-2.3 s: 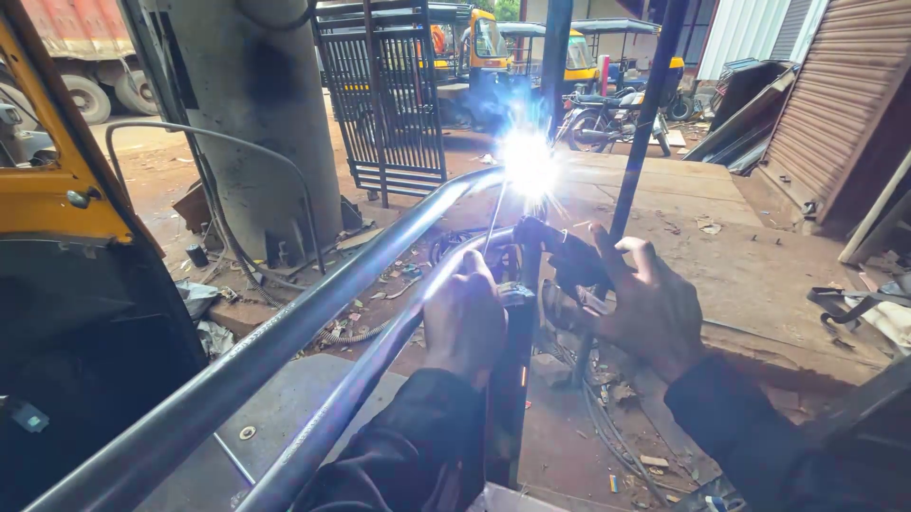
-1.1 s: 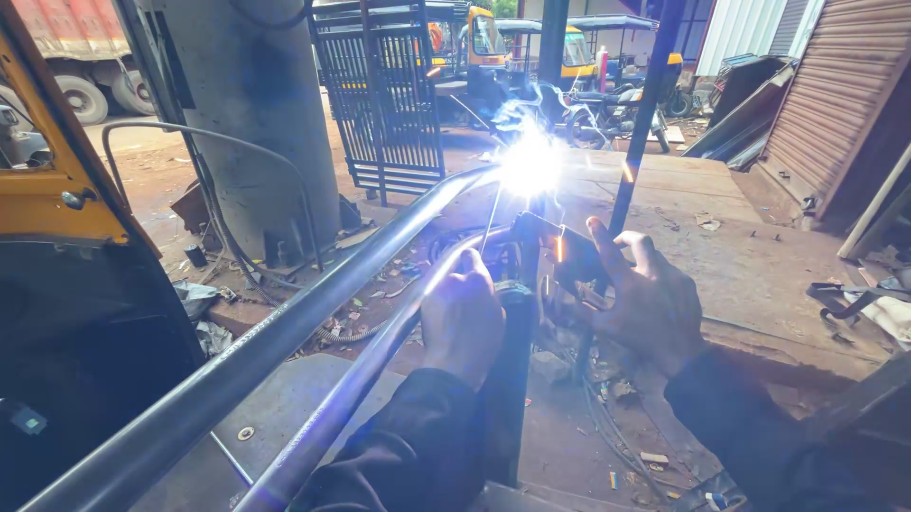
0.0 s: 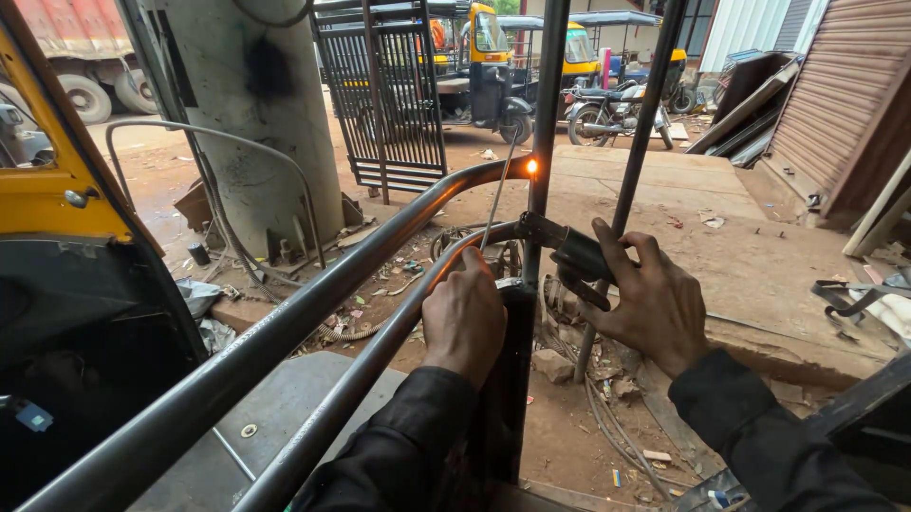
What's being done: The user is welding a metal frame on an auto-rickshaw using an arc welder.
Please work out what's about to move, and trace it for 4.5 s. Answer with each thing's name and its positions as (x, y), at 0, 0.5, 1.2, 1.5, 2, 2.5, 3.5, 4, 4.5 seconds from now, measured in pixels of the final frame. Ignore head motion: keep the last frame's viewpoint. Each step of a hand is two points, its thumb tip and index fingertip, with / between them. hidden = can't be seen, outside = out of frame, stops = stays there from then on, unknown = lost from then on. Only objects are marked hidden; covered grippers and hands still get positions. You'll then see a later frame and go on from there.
thin metal filler rod: (500, 191) (498, 190) (497, 190) (495, 203) (498, 194) (499, 190) (499, 191) (499, 192) (494, 214)

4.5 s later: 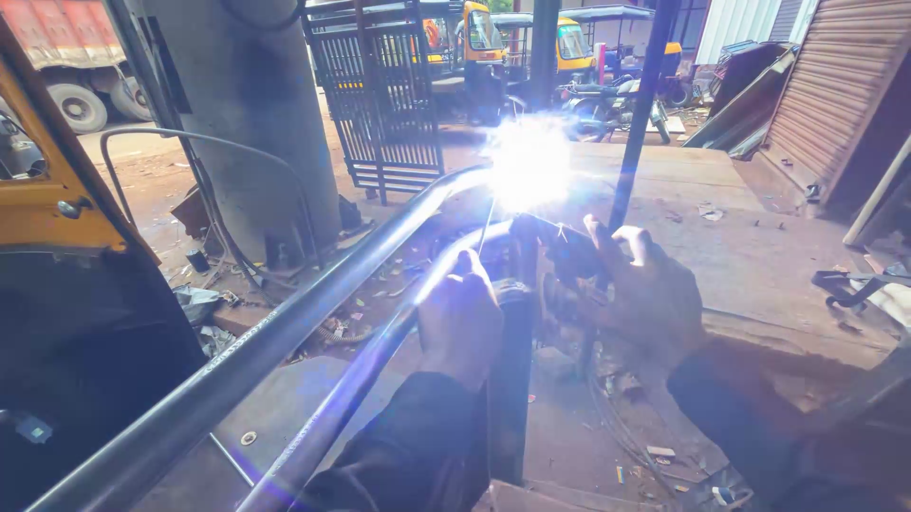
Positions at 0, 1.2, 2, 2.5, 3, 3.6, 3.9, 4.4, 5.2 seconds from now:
thin metal filler rod: (490, 213) (493, 194) (491, 205) (493, 193) (496, 190) (495, 189) (494, 191) (485, 217) (494, 191)
left hand: (474, 283)/(463, 255) (477, 278)/(472, 271) (475, 279)/(467, 267) (472, 278)/(467, 268) (471, 282)/(465, 265) (467, 283)/(463, 269) (468, 287)/(461, 267) (474, 287)/(459, 249) (482, 284)/(462, 262)

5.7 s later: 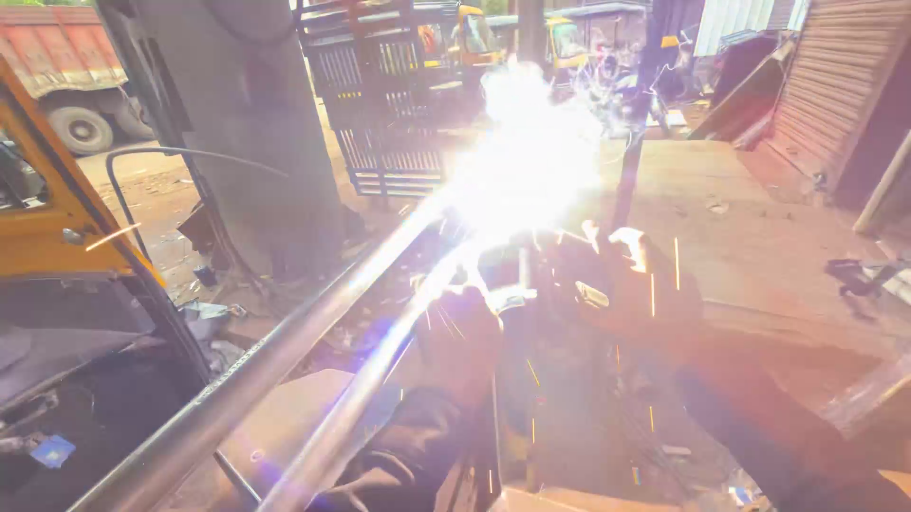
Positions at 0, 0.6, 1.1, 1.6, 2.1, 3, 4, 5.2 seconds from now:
black welding electrode holder: (568, 253) (567, 252) (568, 251) (571, 263) (590, 287) (564, 309) (557, 296) (559, 302)
thin metal filler rod: (492, 199) (493, 200) (485, 234) (494, 200) (499, 244) (487, 266) (487, 263) (488, 271)
left hand: (468, 292)/(459, 261) (473, 291)/(467, 274) (477, 300)/(462, 271) (477, 290)/(467, 279) (481, 325)/(478, 325) (475, 356)/(472, 344) (477, 358)/(471, 347) (483, 363)/(475, 346)
right hand: (583, 302)/(594, 229) (576, 304)/(583, 225) (580, 297)/(589, 225) (589, 310)/(588, 234) (597, 332)/(605, 257) (576, 350)/(576, 281) (572, 336)/(571, 268) (576, 337)/(574, 275)

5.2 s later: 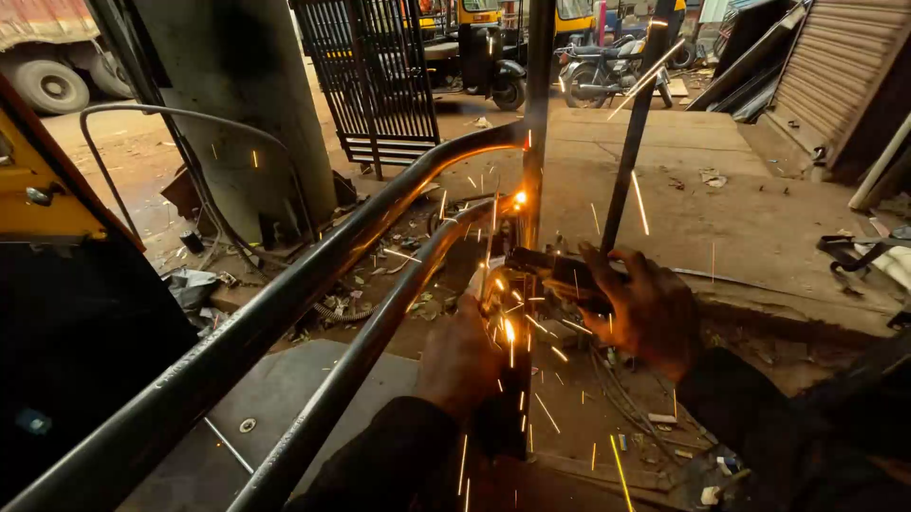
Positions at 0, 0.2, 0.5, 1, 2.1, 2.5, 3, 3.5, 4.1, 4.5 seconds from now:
right hand: (582, 310)/(585, 245) (581, 310)/(584, 240) (582, 309)/(586, 238) (578, 305)/(587, 236) (581, 305)/(589, 236) (582, 305)/(583, 241) (581, 309)/(585, 240) (574, 300)/(586, 234) (583, 311)/(588, 242) (596, 298)/(603, 243)

